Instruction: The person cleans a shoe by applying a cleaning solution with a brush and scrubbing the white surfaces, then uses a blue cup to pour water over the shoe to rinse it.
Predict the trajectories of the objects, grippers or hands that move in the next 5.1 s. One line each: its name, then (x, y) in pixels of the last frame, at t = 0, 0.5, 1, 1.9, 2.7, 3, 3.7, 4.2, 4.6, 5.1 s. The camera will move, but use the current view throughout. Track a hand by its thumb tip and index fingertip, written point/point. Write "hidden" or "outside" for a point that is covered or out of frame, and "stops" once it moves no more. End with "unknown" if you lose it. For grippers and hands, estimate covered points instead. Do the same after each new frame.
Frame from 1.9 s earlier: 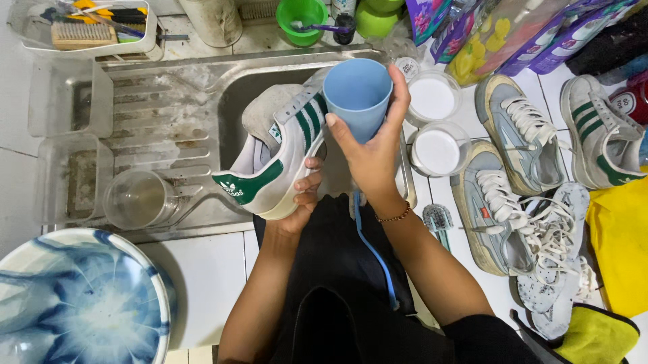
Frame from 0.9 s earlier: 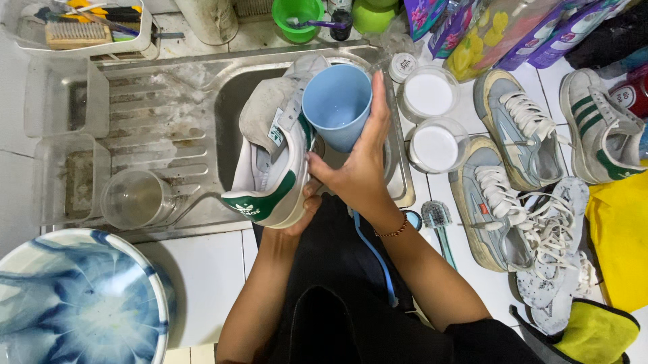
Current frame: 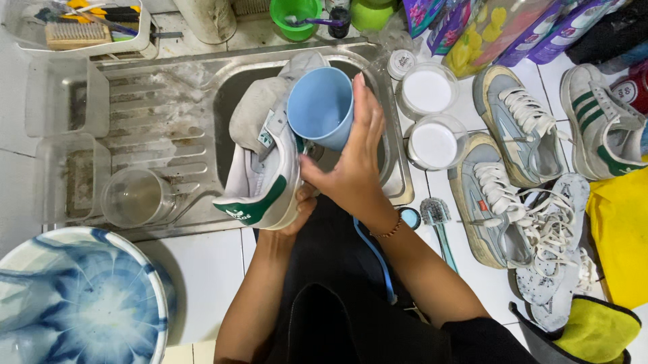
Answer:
white sneaker with green stripes: (268, 147) (271, 151) (283, 159) (290, 170) (269, 150) (264, 104) (246, 140) (259, 145) (256, 162) (268, 145)
blue plastic cup: (322, 107) (327, 109) (75, 255) (93, 273) (212, 24) (125, 103) (54, 296) (55, 282) (200, 82) (277, 57)
left hand: (278, 163)/(305, 159) (263, 163)/(299, 158) (229, 199)/(245, 189) (226, 201)/(244, 186) (253, 167)/(273, 152) (282, 158)/(252, 136) (267, 170)/(225, 152) (249, 173)/(243, 165) (225, 172)/(257, 150) (240, 157)/(272, 140)
right hand: (301, 155)/(359, 82) (306, 159)/(363, 81) (133, 263)/(35, 236) (108, 259)/(106, 257) (249, 36)/(245, 16) (174, 91)/(137, 65) (87, 288)/(53, 293) (41, 266)/(74, 262) (215, 57)/(198, 35) (284, 23)/(299, 34)

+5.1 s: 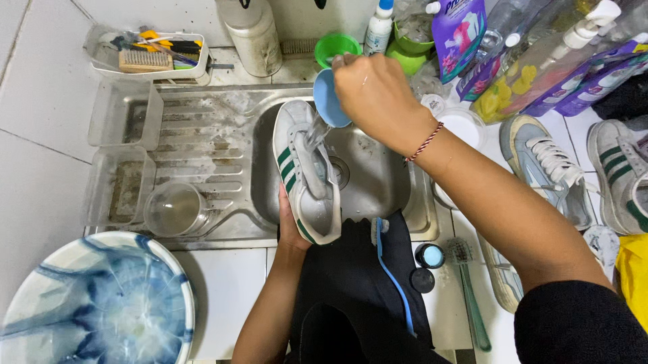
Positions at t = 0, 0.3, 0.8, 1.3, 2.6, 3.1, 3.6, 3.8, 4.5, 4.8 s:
white sneaker with green stripes: (307, 172) (309, 172) (313, 162) (322, 164) (309, 178) (287, 143) (325, 98) (351, 83) (383, 94) (344, 98)
blue plastic cup: (332, 98) (330, 101) (379, 113) (382, 98) (349, 274) (345, 264) stops
left hand: (281, 181)/(310, 168) (285, 182)/(311, 168) (291, 165)/(321, 154) (299, 165)/(331, 160) (284, 175)/(313, 167) (263, 153)/(292, 148) (324, 150)/(291, 105) (344, 147)/(314, 95) (362, 156)/(350, 107) (338, 143)/(311, 94)
right hand: (342, 70)/(352, 80) (354, 86)/(356, 89) (338, 132)/(339, 127) (341, 122)/(343, 126) (352, 261)/(342, 246) (350, 201)/(339, 217) (332, 155)/(326, 152) (333, 158)/(328, 156) (326, 173)/(325, 174) (327, 172)/(328, 174)

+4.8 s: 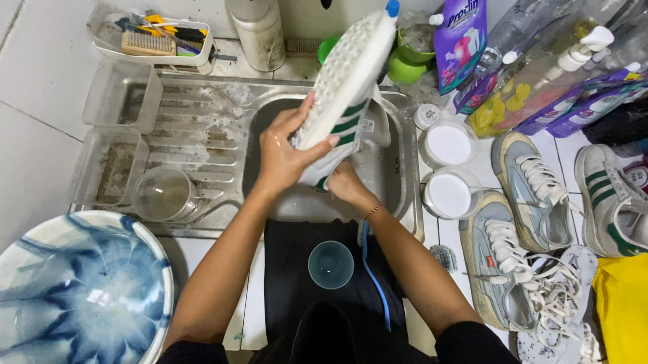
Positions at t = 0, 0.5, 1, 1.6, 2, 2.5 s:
white sneaker with green stripes: (346, 99) (344, 125) (341, 119) (347, 111) (347, 109) (342, 109)
left hand: (336, 142)/(313, 91) (328, 165)/(322, 112) (328, 158)/(320, 109) (329, 152)/(320, 105) (325, 153)/(317, 104) (325, 151)/(314, 102)
right hand: (323, 171)/(324, 173) (349, 157)/(346, 124) (363, 126)/(347, 111) (357, 131)/(356, 121) (344, 151)/(346, 148) (355, 141)/(354, 143)

